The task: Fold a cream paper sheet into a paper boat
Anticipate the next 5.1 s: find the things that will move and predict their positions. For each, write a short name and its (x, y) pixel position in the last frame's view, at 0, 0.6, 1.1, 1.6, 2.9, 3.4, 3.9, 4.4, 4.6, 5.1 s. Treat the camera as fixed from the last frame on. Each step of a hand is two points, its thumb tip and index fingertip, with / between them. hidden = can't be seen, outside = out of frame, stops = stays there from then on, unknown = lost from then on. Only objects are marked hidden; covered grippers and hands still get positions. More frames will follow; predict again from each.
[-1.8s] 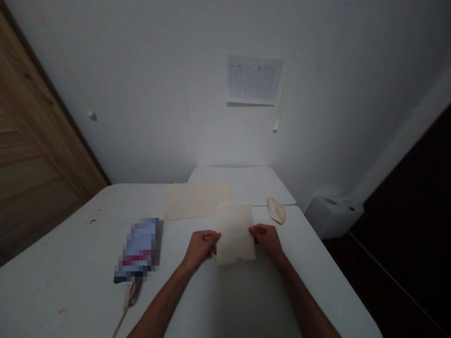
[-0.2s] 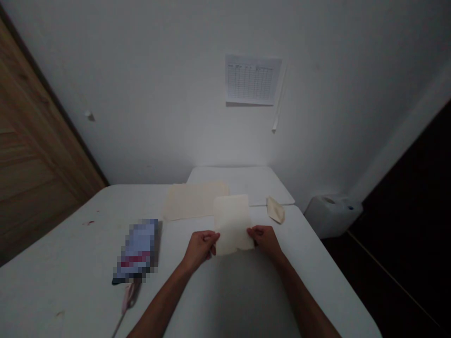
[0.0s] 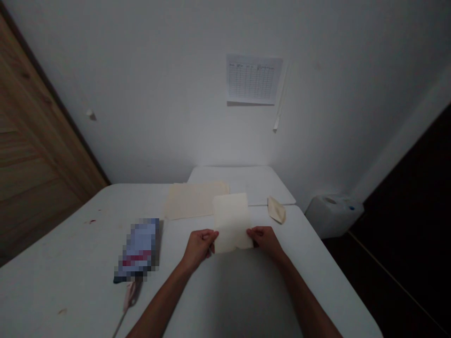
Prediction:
cream paper sheet: (232, 223) (230, 221) (228, 219) (236, 241) (235, 267) (233, 261) (232, 262) (233, 263) (233, 262) (233, 256)
left hand: (220, 232)/(218, 241) (218, 231)/(216, 241) (217, 230)/(216, 239) (220, 231)/(217, 236) (218, 230)/(218, 234) (217, 231)/(218, 235) (222, 240)/(228, 240) (223, 245)/(227, 238) (221, 246)/(225, 238) (220, 241)/(224, 233)
right hand: (248, 230)/(247, 237) (246, 232)/(248, 239) (246, 232)/(246, 238) (246, 233)/(249, 240) (245, 233)/(248, 237) (248, 234)/(244, 227) (245, 241)/(231, 237) (249, 242)/(238, 234) (250, 240)/(243, 232) (249, 232)/(245, 228)

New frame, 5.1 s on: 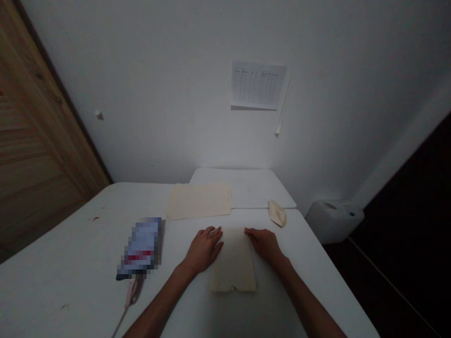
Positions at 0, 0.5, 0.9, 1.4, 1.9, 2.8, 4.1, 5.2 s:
left hand: (221, 243)/(225, 235) (219, 243)/(223, 235) (219, 244)/(224, 235) (219, 243)/(223, 234) (220, 243)/(223, 234) (220, 243)/(223, 234) (238, 328)/(246, 282) (233, 259)/(228, 242)
right hand: (250, 234)/(246, 231) (247, 233)/(246, 230) (247, 239)/(246, 230) (248, 250)/(247, 229) (248, 261)/(246, 235) (255, 289)/(245, 238) (257, 293)/(245, 237) (249, 259)/(250, 246)

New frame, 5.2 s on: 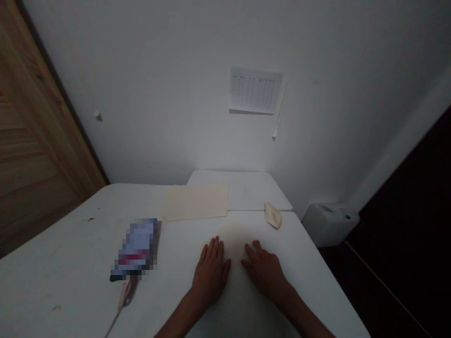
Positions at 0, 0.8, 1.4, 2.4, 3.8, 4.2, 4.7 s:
cream paper sheet: (235, 255) (223, 252) (223, 251) (225, 242) stops
left hand: (228, 260)/(224, 244) (220, 255)/(220, 237) (211, 257)/(208, 239) (208, 257)/(207, 239) (218, 248)/(217, 232) (214, 249)/(213, 232) (214, 249)/(215, 232)
right hand: (244, 260)/(245, 247) (227, 249)/(222, 234) (235, 244)/(237, 229) (219, 253)/(217, 236) (241, 245)/(242, 230) (233, 247)/(232, 230) (241, 250)/(240, 233)

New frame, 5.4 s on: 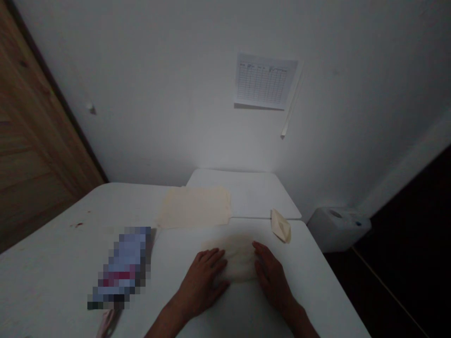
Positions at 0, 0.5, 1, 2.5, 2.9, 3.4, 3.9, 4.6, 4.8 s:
cream paper sheet: (234, 259) (239, 264) (240, 259) (242, 264) (249, 264) (243, 279) (236, 269) (235, 271) (235, 263)
left hand: (225, 284)/(229, 264) (223, 268)/(226, 263) (218, 272)/(226, 261) (215, 251)/(212, 259) (216, 259)/(207, 236) (210, 264)/(224, 263) (208, 276)/(217, 270) (214, 277)/(214, 277) (218, 264)/(216, 273)
right hand: (259, 263)/(253, 245) (271, 277)/(252, 255) (260, 263)/(253, 259) (262, 251)/(262, 247) (271, 264)/(264, 262) (255, 275)/(248, 269) (255, 276)/(245, 268) (254, 267)/(248, 267) (252, 264)/(250, 262)

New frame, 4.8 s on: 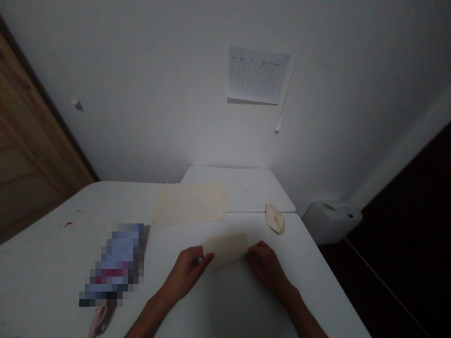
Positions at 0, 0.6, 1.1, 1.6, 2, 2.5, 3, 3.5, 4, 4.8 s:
cream paper sheet: (226, 250) (227, 248) (224, 246) (221, 237) (225, 250) (230, 269) (232, 269) (232, 275) stops
left hand: (213, 257)/(211, 267) (214, 253)/(214, 235) (218, 244)/(216, 237) (211, 235)/(212, 228) (217, 241)/(216, 246) (222, 246)/(221, 247) (221, 244)/(221, 247) (223, 247)/(223, 251) (224, 246)/(223, 251) (222, 246)/(220, 247)
right hand: (248, 256)/(246, 255) (245, 251)/(246, 234) (236, 263)/(235, 244) (234, 244)/(229, 240) (236, 242)/(237, 230) (232, 248)/(236, 231) stops

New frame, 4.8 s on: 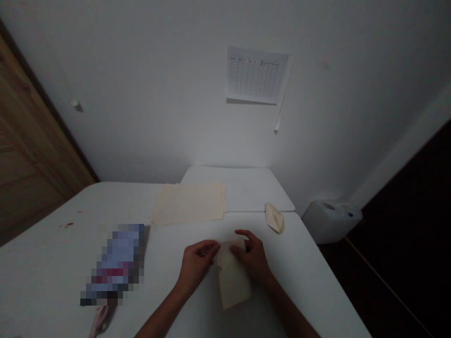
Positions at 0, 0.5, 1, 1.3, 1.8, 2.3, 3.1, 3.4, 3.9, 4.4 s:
cream paper sheet: (233, 274) (236, 278) (230, 283) (229, 285) (232, 286) (231, 280) (231, 272) stops
left hand: (222, 245)/(220, 247) (223, 247)/(222, 251) (223, 250)/(221, 254) (223, 250)/(221, 256) (224, 252)/(222, 258) (222, 247)/(220, 252) (219, 244)/(217, 248) stops
right hand: (231, 247)/(234, 233) (232, 248)/(234, 236) (235, 253)/(243, 260) (238, 254)/(245, 261) (236, 258)/(238, 245) (241, 249)/(243, 240) (238, 241)/(237, 246) (238, 241)/(237, 247) (238, 245)/(237, 247) (240, 239)/(237, 242)

